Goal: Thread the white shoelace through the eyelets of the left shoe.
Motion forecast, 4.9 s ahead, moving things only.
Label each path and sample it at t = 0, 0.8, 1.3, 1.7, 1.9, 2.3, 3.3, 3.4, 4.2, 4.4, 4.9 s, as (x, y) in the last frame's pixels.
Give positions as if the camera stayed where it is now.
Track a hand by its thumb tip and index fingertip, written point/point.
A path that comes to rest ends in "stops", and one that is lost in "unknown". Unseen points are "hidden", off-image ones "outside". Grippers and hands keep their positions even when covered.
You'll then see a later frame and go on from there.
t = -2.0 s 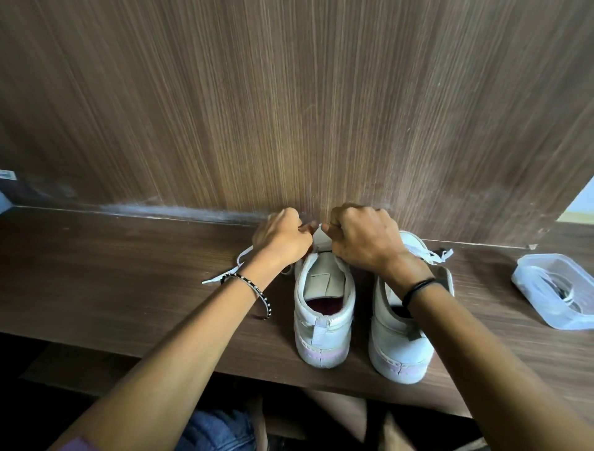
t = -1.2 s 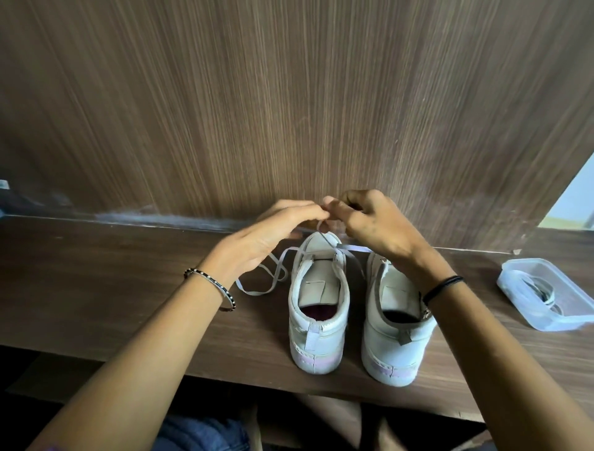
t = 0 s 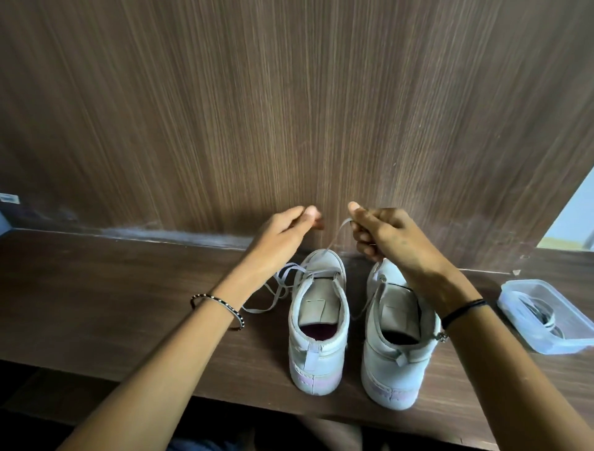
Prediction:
white shoelace: (295, 268) (286, 264) (284, 265) (285, 266) (296, 269) (330, 262) (310, 265) (309, 268) (312, 271) (312, 270) (260, 310)
white sneaker: (318, 323) (318, 323) (318, 323) (318, 323) (318, 323) (318, 323) (306, 328) (306, 328) (310, 329) stops
left hand: (312, 210)/(323, 221) (280, 219)/(284, 237) (269, 227)/(269, 243) (282, 228)/(284, 240) (295, 228)/(288, 238) (312, 289)/(299, 287) (302, 273)/(307, 277) (303, 274)/(306, 280) (303, 275)/(303, 280) (304, 273)/(303, 279) (307, 272)/(303, 282)
right hand: (350, 203)/(355, 233) (368, 212)/(376, 245) (386, 218)/(385, 239) (397, 200)/(391, 204) (384, 201)/(382, 208) (367, 210)/(369, 212) (322, 266)/(315, 266) (324, 268)/(312, 267) (320, 279)/(320, 282) (317, 278)/(319, 279) (309, 276)/(315, 274)

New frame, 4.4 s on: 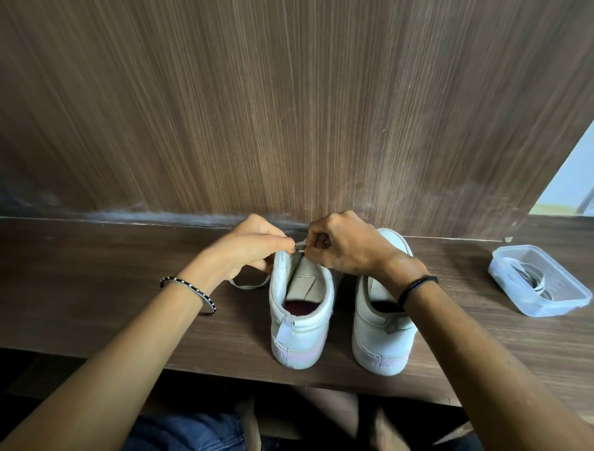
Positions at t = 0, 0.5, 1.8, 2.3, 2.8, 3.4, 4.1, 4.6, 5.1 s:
white shoelace: (301, 245) (249, 286) (271, 243) (267, 250) (256, 237) (247, 239) (250, 245) (268, 279) (268, 278)
left hand: (293, 248)/(292, 254) (295, 246)/(292, 256) (244, 209)/(250, 209) (277, 249)/(267, 250) (189, 151)/(187, 166) (253, 191)/(262, 201) (229, 183)/(234, 195) (264, 256)/(295, 254) (276, 254)/(297, 252)
right hand: (305, 252)/(308, 253) (297, 250)/(304, 249) (302, 260)/(332, 251) (319, 258)/(329, 254) (315, 256)/(329, 237) (317, 256)/(327, 242) (312, 248)/(321, 250) (343, 257)/(324, 250) (329, 251)/(318, 247)

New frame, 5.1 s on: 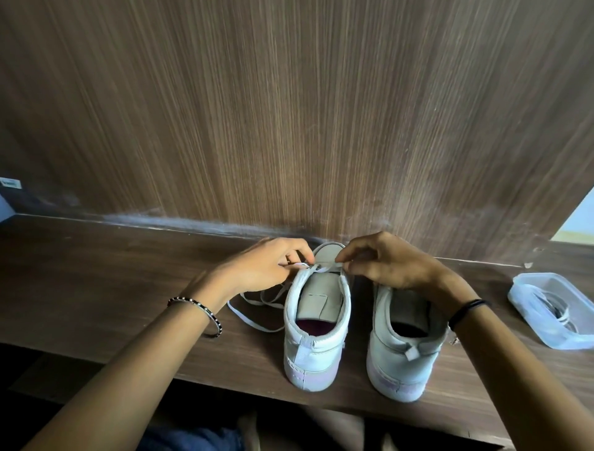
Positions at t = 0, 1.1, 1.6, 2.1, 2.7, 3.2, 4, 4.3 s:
white shoelace: (283, 291) (277, 292) (270, 299) stops
left hand: (292, 268)/(314, 266) (306, 268)/(308, 263) (287, 263)/(303, 265) (283, 263)/(308, 261) (303, 255)/(300, 260) (299, 270)/(310, 268) (316, 257)/(297, 274) (316, 263)/(309, 269)
right hand: (346, 267)/(335, 263) (326, 268)/(316, 271) (335, 265)/(326, 252) (330, 263)/(324, 260) (333, 273)/(325, 264) (328, 271)/(321, 268) (357, 248)/(341, 250) (355, 264)/(340, 260)

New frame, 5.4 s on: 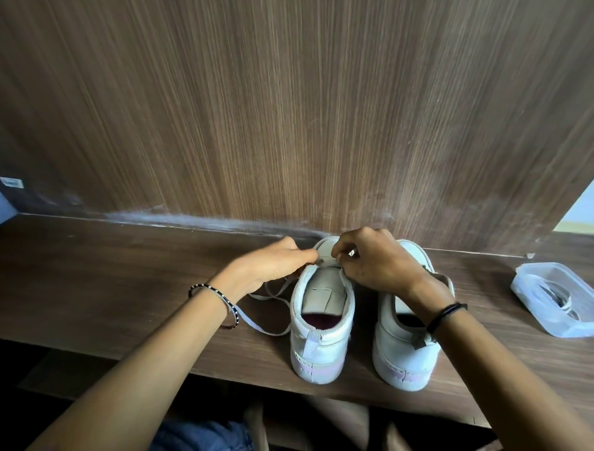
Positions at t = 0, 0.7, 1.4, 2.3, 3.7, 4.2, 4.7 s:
left hand: (321, 255)/(302, 265) (318, 259)/(313, 267) (306, 258)/(301, 256) (303, 256)/(300, 259) (317, 252)/(314, 249) (309, 265)/(315, 266) (314, 257)/(295, 270)
right hand: (346, 258)/(331, 258) (320, 266)/(323, 266) (326, 256)/(315, 253) (331, 260)/(327, 254) (342, 253)/(334, 263) (322, 263)/(322, 252) (328, 262)/(319, 261)

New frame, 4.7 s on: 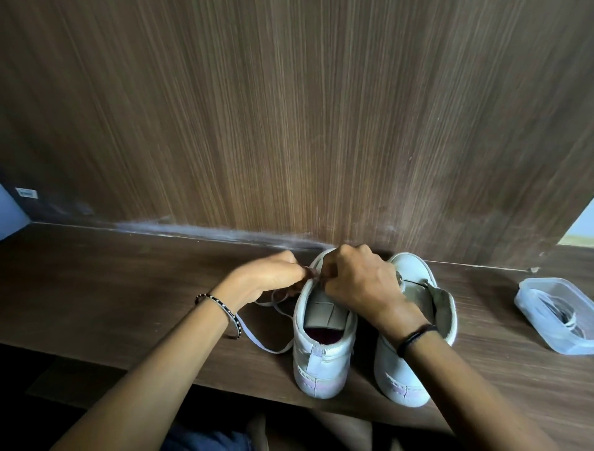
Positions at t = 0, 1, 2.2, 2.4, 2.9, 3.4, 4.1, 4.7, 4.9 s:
white shoelace: (277, 302) (299, 276) (313, 277) (315, 278) (324, 270) (341, 258) (339, 261) stops
white sneaker: (325, 327) (325, 327) (325, 327) (325, 327) (325, 327) (325, 327) (334, 327) stops
left hand: (317, 269)/(298, 282) (332, 213)/(326, 244) (319, 221)/(323, 239) (347, 234)/(342, 254) (313, 225)/(309, 234) (330, 266)/(333, 254) (332, 263)/(332, 269) (343, 263)/(337, 268) (349, 268)/(339, 276)
right hand: (331, 275)/(322, 274) (343, 224)/(340, 233) (360, 233)/(362, 226) (337, 252)/(333, 231) (353, 246)/(353, 243) (352, 262)/(352, 267) (361, 277)/(352, 278) stops

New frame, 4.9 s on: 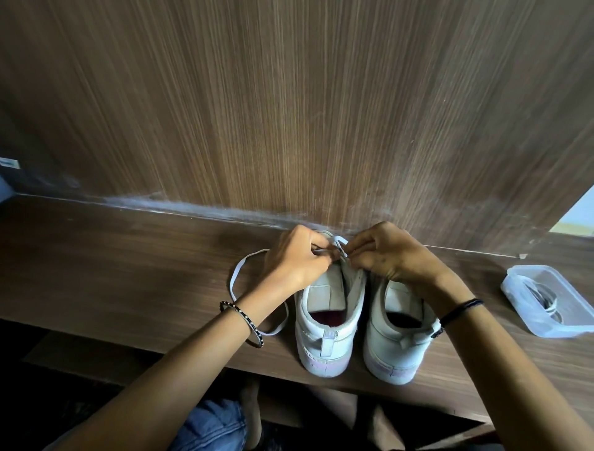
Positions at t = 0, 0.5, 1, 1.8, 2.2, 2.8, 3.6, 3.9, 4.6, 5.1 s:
white shoelace: (336, 246) (335, 246) (342, 247) (339, 254) (327, 249) (323, 249) (322, 253) (322, 252) (315, 251) (316, 252)
white sneaker: (329, 309) (328, 309) (327, 310) (326, 305) (304, 300) stops
left hand: (344, 252)/(333, 259) (336, 258)/(331, 270) (333, 263)/(331, 236) (309, 257)/(289, 260) (300, 250)/(294, 253) (300, 251)/(293, 257) (300, 252)/(282, 254) (301, 251)/(283, 261) (299, 252)/(305, 254) (300, 251)/(307, 246)
right hand: (354, 265)/(342, 261) (349, 257)/(341, 259) (360, 259)/(351, 262) (370, 246)/(365, 252) (341, 241)/(343, 253) (346, 256)/(343, 258) (352, 247)/(347, 247) (355, 235)/(367, 253) (342, 260)/(325, 246) (351, 256)/(347, 270)

